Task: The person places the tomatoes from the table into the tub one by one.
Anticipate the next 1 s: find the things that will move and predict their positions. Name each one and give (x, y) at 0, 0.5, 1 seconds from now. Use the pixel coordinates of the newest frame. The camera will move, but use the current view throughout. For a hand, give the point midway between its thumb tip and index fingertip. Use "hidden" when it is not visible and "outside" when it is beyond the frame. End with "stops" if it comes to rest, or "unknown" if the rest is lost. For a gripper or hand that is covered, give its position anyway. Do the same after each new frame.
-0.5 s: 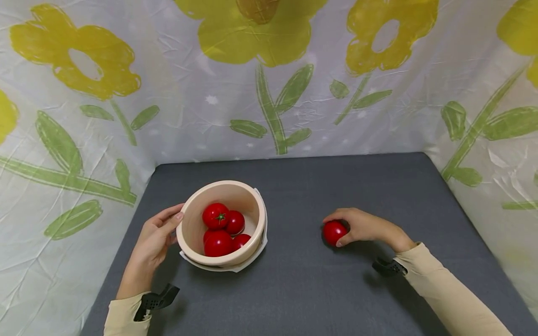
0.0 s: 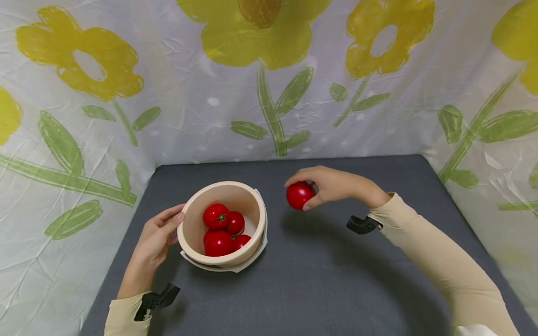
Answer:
red tomato: (300, 195) (246, 184) (227, 194)
right hand: (289, 197) (236, 184) (216, 195)

